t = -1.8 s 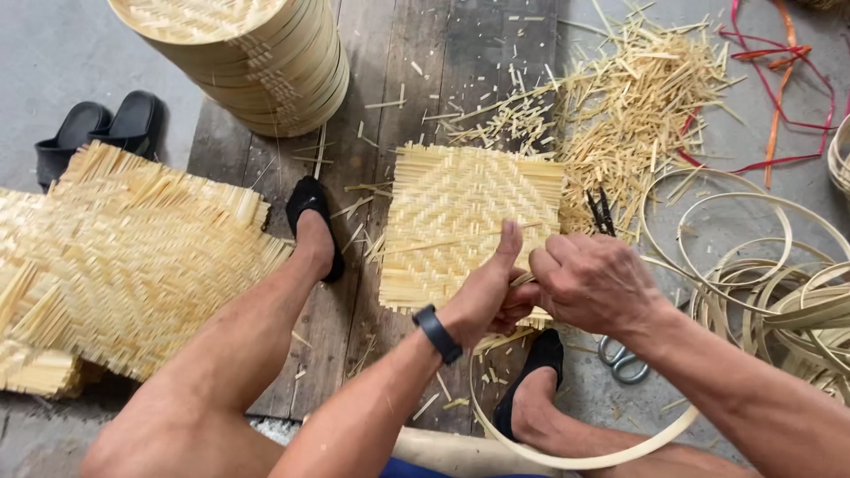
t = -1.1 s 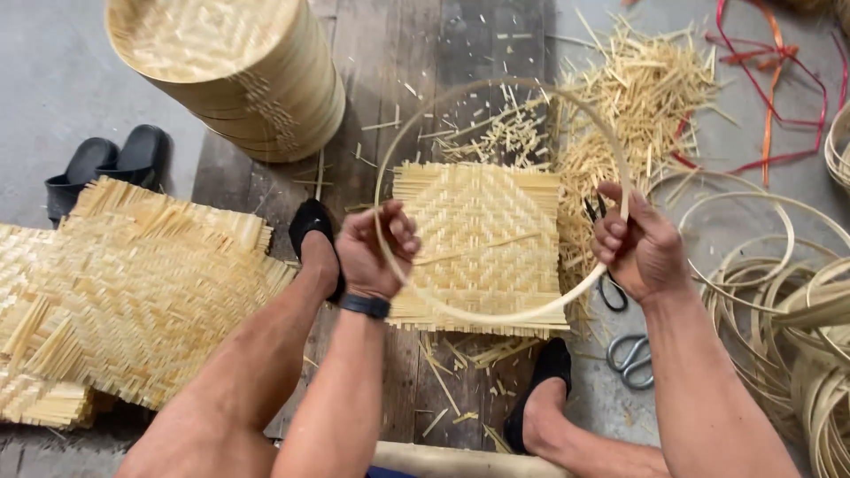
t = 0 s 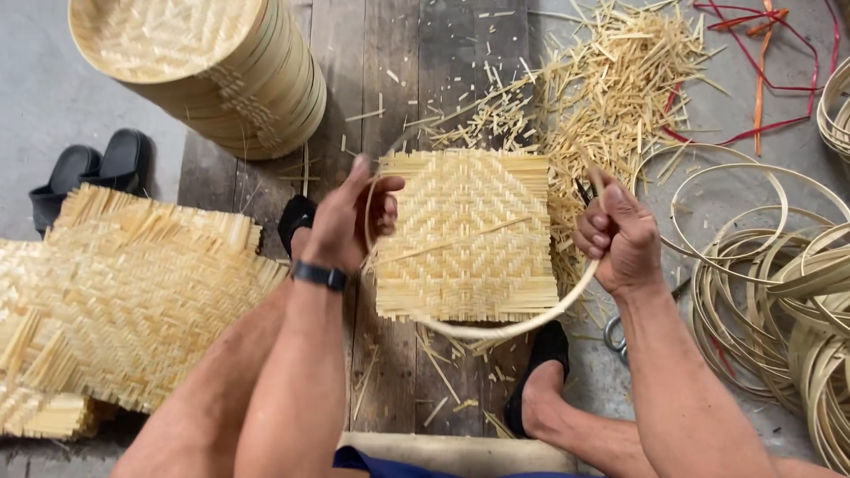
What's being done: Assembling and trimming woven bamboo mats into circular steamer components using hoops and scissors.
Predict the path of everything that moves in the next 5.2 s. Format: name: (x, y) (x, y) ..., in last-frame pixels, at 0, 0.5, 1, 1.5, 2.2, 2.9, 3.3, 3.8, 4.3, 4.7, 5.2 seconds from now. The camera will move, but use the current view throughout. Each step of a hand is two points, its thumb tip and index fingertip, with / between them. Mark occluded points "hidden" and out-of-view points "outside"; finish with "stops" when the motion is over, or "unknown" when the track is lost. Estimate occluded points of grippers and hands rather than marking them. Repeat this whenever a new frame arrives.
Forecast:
thin bamboo hoop: (485, 232) (469, 194) (460, 247) (460, 246) (465, 238) (478, 230) (469, 249) (472, 267) (462, 269) (444, 258) (455, 240)
woven bamboo mat: (465, 239) (465, 239) (465, 239) (465, 239) (465, 239) (476, 218) (474, 227) (473, 256) (463, 261) (444, 255) (456, 237)
left hand: (374, 164)/(402, 193) (353, 208)/(373, 224) (386, 250)/(378, 241) (385, 252)/(376, 243) (433, 249)/(420, 223) (491, 163)/(476, 155) (467, 162)/(461, 166) (468, 183)/(451, 199) (461, 172)/(450, 188) (372, 196)/(378, 210) (365, 217)/(359, 238)
right hand: (608, 192)/(588, 177) (582, 214)/(573, 191) (529, 245)/(534, 233) (530, 240)/(535, 238) (536, 235)/(543, 234) (441, 307)/(449, 248) (451, 266)/(457, 228) (485, 192)/(486, 198) (519, 212)/(510, 242) (557, 204)/(557, 218) (552, 249)/(551, 253)

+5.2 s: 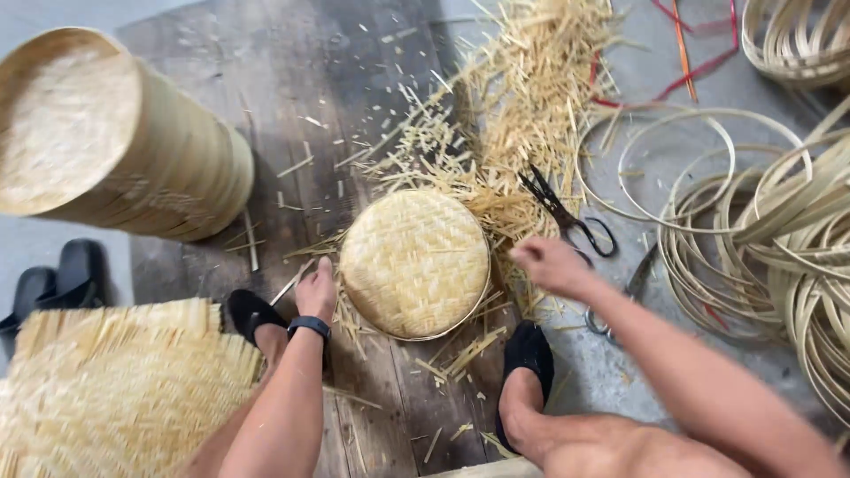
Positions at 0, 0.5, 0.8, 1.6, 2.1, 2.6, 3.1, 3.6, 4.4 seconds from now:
thin bamboo hoop: (414, 266) (416, 273) (418, 289) (417, 278) (411, 273) (417, 282) (423, 281) (432, 278) (438, 279)
woven bamboo mat: (414, 263) (416, 295) (418, 289) (417, 278) (411, 275) (417, 282) (423, 281) (432, 278) (438, 278)
round wooden mold: hidden (418, 258) (417, 290) (417, 279) (410, 276) (417, 285) (423, 284) (431, 282) (435, 282)
black scissors: (567, 219) (567, 219) (567, 219) (563, 244) (567, 334) (549, 210) (511, 263) (519, 243) (508, 236)
pile of bamboo scraps: (538, 100) (538, 100) (538, 100) (538, 100) (538, 100) (552, 79) (554, 91) stops
left hand: (325, 259)/(328, 278) (278, 257)/(318, 235) (334, 274)/(335, 277) (460, 298)/(421, 250) (458, 295)/(426, 249) (463, 296)/(432, 248) (470, 298)/(437, 249) (464, 308)/(449, 250) (448, 329)/(465, 277)
right hand: (512, 254)/(515, 256) (537, 218)/(503, 228) (503, 255)/(501, 251) (586, 280)/(592, 263) (601, 364)/(620, 351) (543, 229)/(565, 245) (527, 279)/(540, 275) (536, 249)/(545, 247) (521, 245)/(532, 233)

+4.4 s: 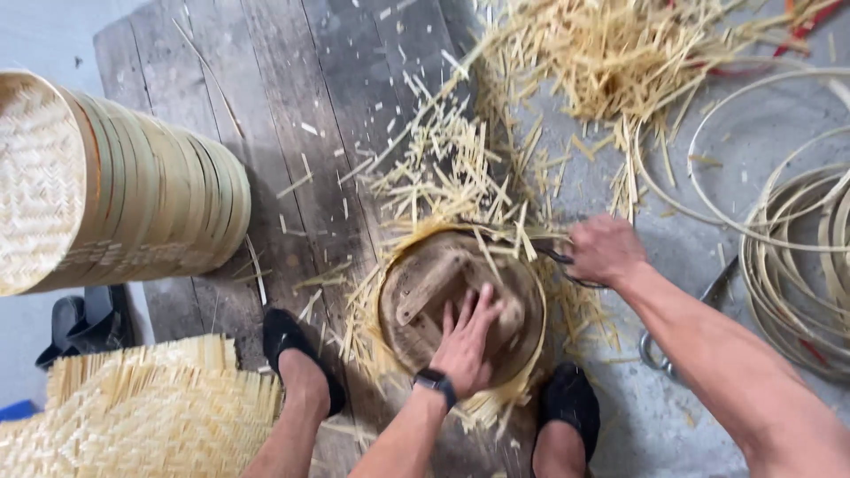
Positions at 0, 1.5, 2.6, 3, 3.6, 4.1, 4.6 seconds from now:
thin bamboo hoop: (462, 312) (456, 318) (448, 323) (451, 324) (446, 314) stops
woven bamboo mat: (462, 312) (457, 318) (448, 323) (451, 324) (446, 314) hidden hidden
black scissors: (551, 248) (530, 243) (530, 252) (515, 249) (515, 245) stops
left hand: (478, 367)/(496, 306) (490, 386)/(479, 310) (494, 349)/(455, 282) (487, 359)/(469, 287) (501, 311)/(435, 282) (502, 340)/(448, 284) (494, 369)/(463, 294)
right hand: (571, 252)/(586, 236) (554, 246)/(571, 238) (551, 256)/(566, 248) (533, 260)/(555, 239) (545, 254)/(554, 238) (536, 255)/(549, 241) (538, 256)/(552, 239)

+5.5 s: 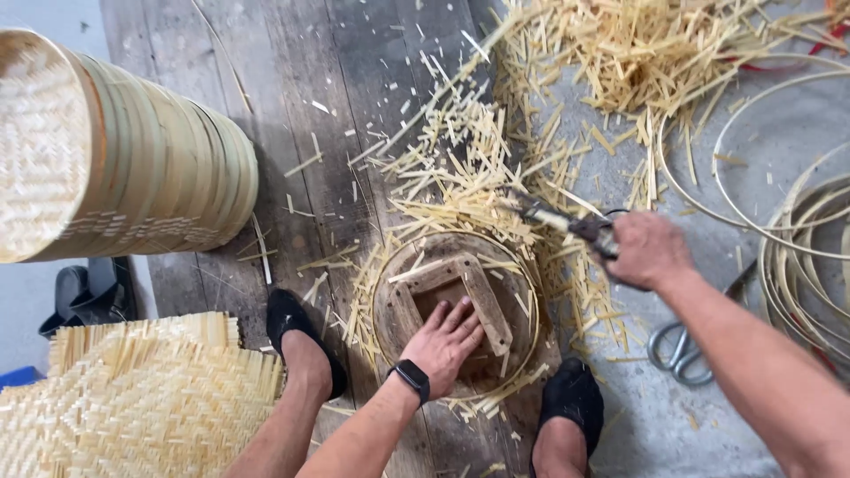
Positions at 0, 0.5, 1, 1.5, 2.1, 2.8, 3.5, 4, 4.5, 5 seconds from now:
thin bamboo hoop: (456, 316) (465, 319) (464, 317) (465, 313) (474, 314) (464, 332) (469, 289) (472, 296) (499, 302) (391, 289)
woven bamboo mat: hidden hidden hidden hidden hidden hidden hidden hidden (500, 291) (391, 287)
round wooden mold: (454, 315) (464, 320) (464, 319) (467, 323) (467, 323) (467, 323) (470, 285) (473, 292) (526, 325) (502, 318)
black scissors: (582, 228) (553, 242) (551, 257) (602, 211) (608, 230) stops
left hand: (454, 365)/(483, 322) (456, 364)/(488, 339) (457, 365)/(492, 338) (471, 240)/(467, 240) (514, 242)/(493, 239) (392, 287)/(385, 288) (444, 360)/(436, 364) (408, 340)/(405, 342) (471, 380)/(435, 317) (260, 283)/(288, 272)
right hand: (602, 245)/(627, 246) (594, 239)/(607, 250) (574, 280)/(599, 258) (602, 260)/(634, 227) (542, 295)/(548, 294) (583, 276)/(575, 275) (543, 328)/(546, 321) (537, 315)/(548, 294) (569, 295)/(521, 279) (544, 331)/(507, 316)

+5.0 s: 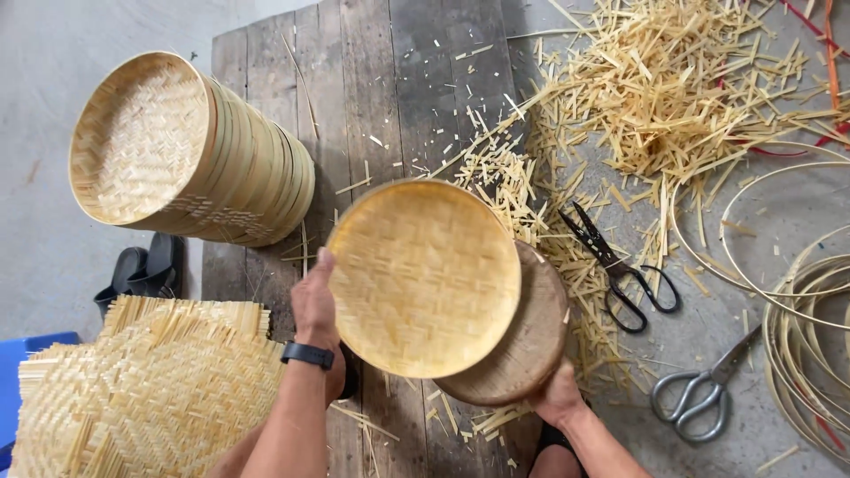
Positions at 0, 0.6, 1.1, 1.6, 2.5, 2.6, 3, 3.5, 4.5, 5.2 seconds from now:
thin bamboo hoop: (421, 279) (463, 296) (238, 115) (99, 137) (129, 164) stops
woven bamboo mat: (421, 279) (463, 296) (231, 121) (95, 140) (134, 171) stops
round wooden mold: (511, 332) (557, 330) (510, 313) (526, 312) (516, 307) (516, 309) (520, 312) hidden hidden hidden
woven bamboo mat: (166, 402) (166, 402) (166, 402) (166, 402) (166, 402) (173, 406) (172, 385) (472, 318) (492, 296) (485, 298)
left hand: (319, 250)/(338, 250) (546, 364)/(537, 321) (254, 199)/(273, 205) (163, 204)/(174, 176) (282, 412)/(227, 359) (286, 427)/(230, 377) (230, 420)/(233, 396) (438, 416)/(476, 387) (423, 300)/(419, 300) (437, 317)/(429, 311)
right hand: (549, 341)/(517, 327) (550, 377)/(552, 389) (565, 375)/(568, 398) (578, 374)/(583, 393) (568, 371)/(571, 382) (568, 372)/(570, 382) (568, 383)/(572, 387) (607, 306)/(575, 310) (497, 350)/(486, 300) (514, 349)/(507, 304)

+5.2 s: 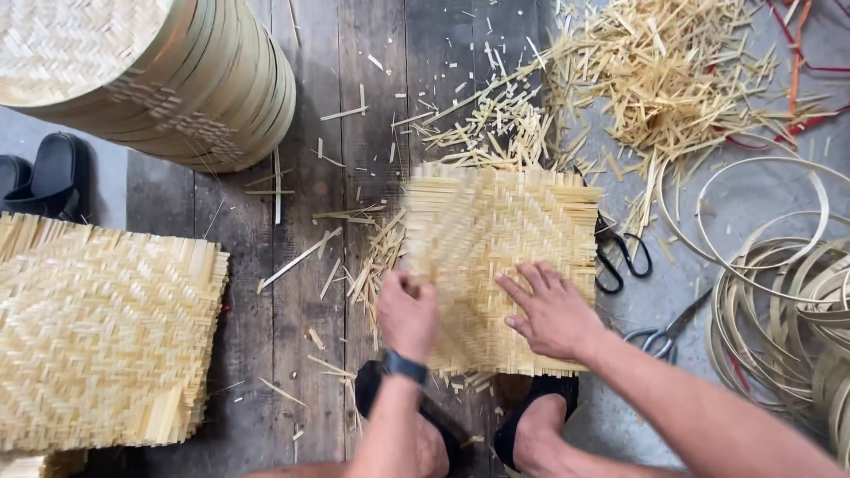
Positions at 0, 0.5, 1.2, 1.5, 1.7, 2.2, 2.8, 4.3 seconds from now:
woven bamboo mat: (499, 268) (487, 259) (489, 285) stops
thin bamboo hoop: (780, 228) (780, 228) (831, 267) (823, 156) (621, 175) (529, 324) (502, 272) (485, 270)
left hand: (427, 286)/(418, 279) (413, 275)/(396, 267) (403, 285)/(370, 267) (391, 269)/(327, 247) (379, 214)/(389, 204) (369, 234)/(391, 241) (386, 247)/(386, 241) (391, 270)/(383, 264)
right hand: (507, 320)/(500, 273) (495, 307)/(491, 262) (729, 311)/(746, 293) (730, 243)/(728, 234) (655, 277)/(635, 270) (641, 247)/(631, 217) (589, 248)/(591, 230) (559, 242)/(566, 237)

